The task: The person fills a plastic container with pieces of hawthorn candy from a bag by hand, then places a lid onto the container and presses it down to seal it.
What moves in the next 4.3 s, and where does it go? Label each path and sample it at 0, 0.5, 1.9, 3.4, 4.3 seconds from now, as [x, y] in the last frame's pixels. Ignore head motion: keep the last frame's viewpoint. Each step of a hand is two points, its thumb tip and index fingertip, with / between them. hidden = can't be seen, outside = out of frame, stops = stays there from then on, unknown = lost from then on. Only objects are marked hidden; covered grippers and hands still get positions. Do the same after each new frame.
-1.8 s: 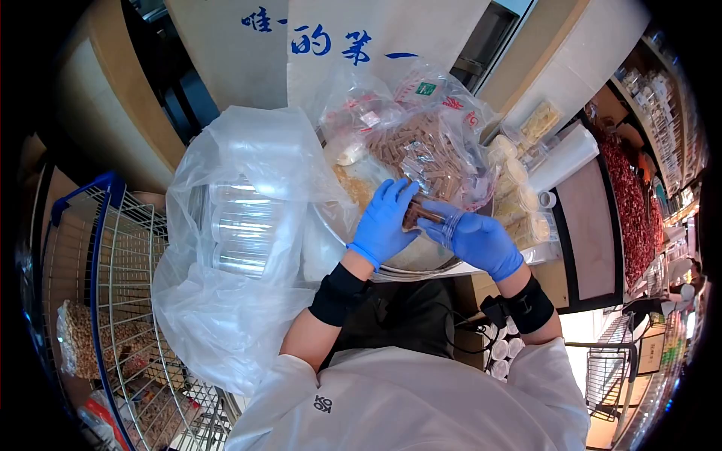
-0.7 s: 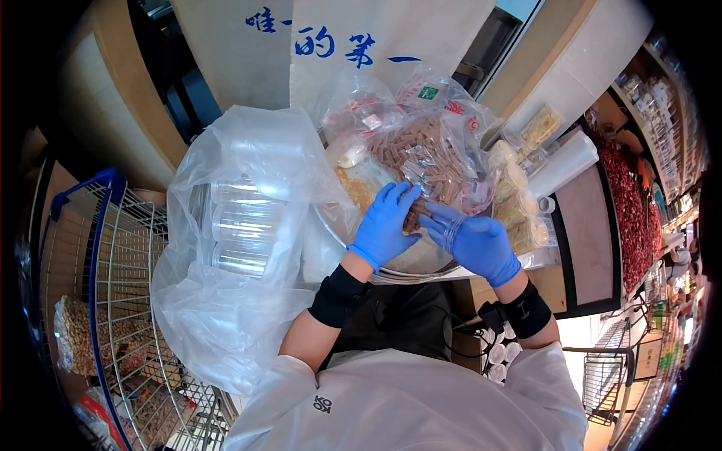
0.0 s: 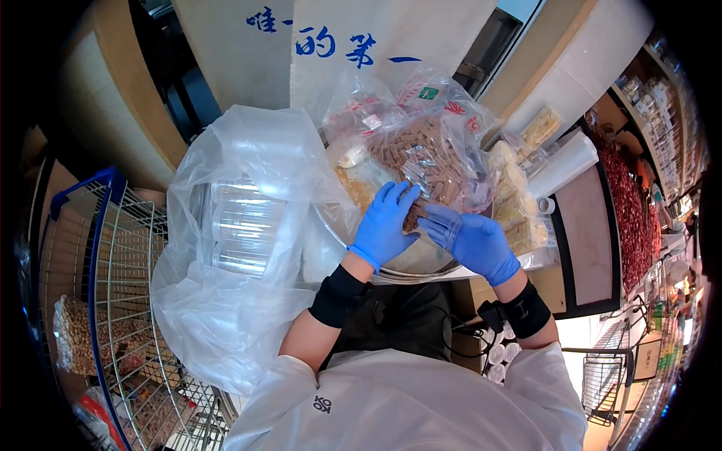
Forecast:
clear plastic jar: [431, 222] [428, 216] [432, 225] [426, 217] [431, 237]
left hand: [417, 231]/[419, 183] [414, 226]/[414, 179] [417, 232]/[423, 190] [418, 233]/[420, 187] [417, 237]/[435, 199]
right hand: [466, 214]/[428, 205] [452, 236]/[437, 212] [432, 274]/[425, 230] [462, 225]/[449, 211] [461, 163]/[462, 157]

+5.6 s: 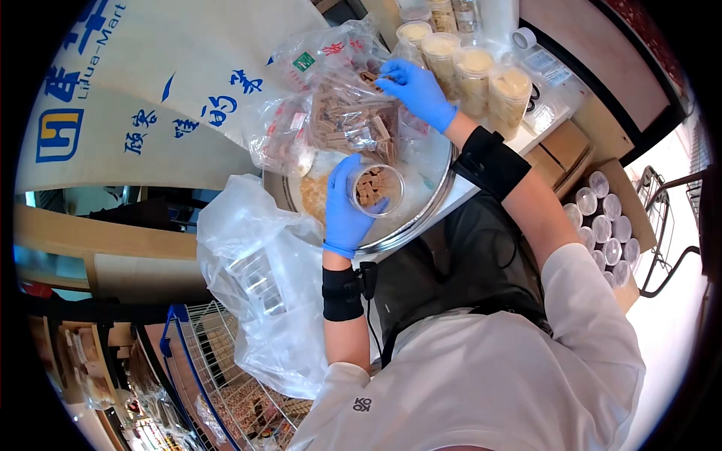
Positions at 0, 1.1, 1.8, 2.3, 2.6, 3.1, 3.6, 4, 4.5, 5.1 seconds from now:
clear plastic jar: [373, 187] [386, 191] [393, 190] [393, 186] [395, 187] [387, 182] [349, 166] [397, 191] [398, 187] [396, 178]
left hand: [387, 200]/[361, 158] [388, 210]/[371, 166] [385, 209]/[372, 167] [386, 207]/[371, 165] [386, 208]/[373, 167] [384, 204]/[358, 165] [359, 183]/[310, 163] [388, 211]/[375, 169] [390, 209]/[375, 166] [388, 207]/[365, 165]
right hand: [381, 79]/[382, 67] [399, 197]/[393, 194] [407, 203]/[396, 202] [398, 195]/[372, 189] [400, 176]/[383, 177] [402, 165]/[375, 172] [402, 110]/[395, 107] [383, 91]/[385, 90] stops

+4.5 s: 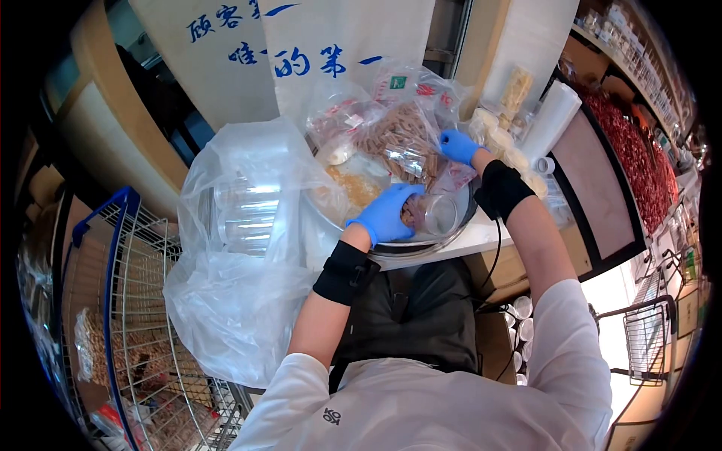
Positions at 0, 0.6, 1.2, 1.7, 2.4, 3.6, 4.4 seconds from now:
brown hawthorn candy stick: hidden hidden hidden [446, 204] [409, 205] [406, 203] hidden
left hand: [413, 227]/[421, 188] [409, 226]/[411, 183] [401, 225]/[404, 189] [400, 222]/[404, 186] [402, 218]/[408, 189] [398, 217]/[405, 190] [406, 212]/[408, 178]
right hand: [437, 143]/[440, 141] [441, 143]/[440, 142] [470, 172]/[470, 168] [459, 205]/[453, 194] [459, 201]/[417, 197] [451, 199]/[422, 198] [455, 199]/[424, 205]

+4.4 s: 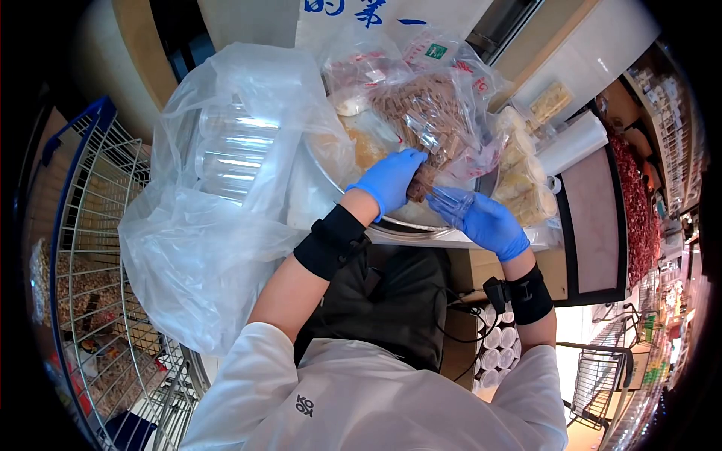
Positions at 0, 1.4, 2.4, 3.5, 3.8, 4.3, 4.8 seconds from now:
brown hawthorn candy stick: hidden hidden hidden hidden [492, 142] [479, 205] [439, 190]
left hand: [411, 188]/[424, 153] [415, 191]/[427, 154] [426, 210]/[446, 169] [411, 215]/[434, 170] [407, 210]/[426, 169] stops
right hand: [478, 192]/[439, 187] [472, 195]/[433, 172] [462, 109]/[465, 112] [470, 120]/[472, 121] [503, 149]/[506, 143] [492, 217]/[492, 206] [476, 211]/[451, 187]

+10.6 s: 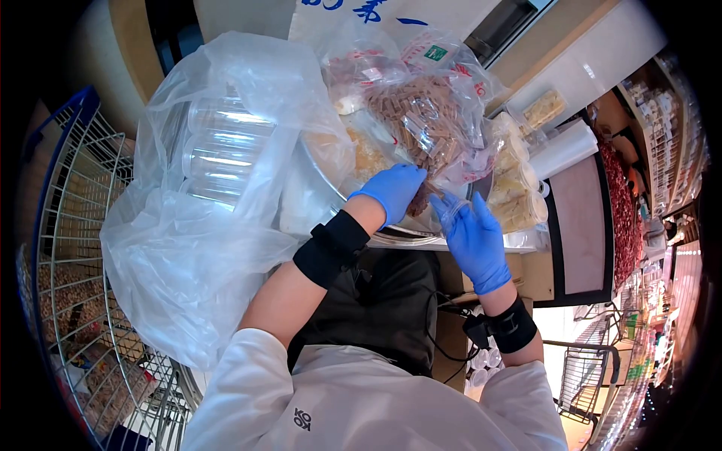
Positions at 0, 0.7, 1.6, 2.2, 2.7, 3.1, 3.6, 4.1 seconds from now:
clear plastic jar: [437, 202] [436, 202] [424, 199] [417, 195] [414, 197] [423, 203] [425, 206] [427, 136]
left hand: [404, 196]/[422, 173] [400, 199]/[421, 172] [407, 201]/[421, 169] [406, 207]/[419, 171] [408, 208]/[416, 175] [404, 209]/[423, 172] [406, 209]/[426, 172] [435, 182]/[417, 130]
right hand: [482, 191]/[445, 188] [488, 185]/[443, 188] [471, 191]/[454, 192] [478, 181]/[456, 186] [471, 195]/[458, 196] [449, 223]/[434, 198] [430, 250]/[420, 211] [475, 185]/[475, 177]

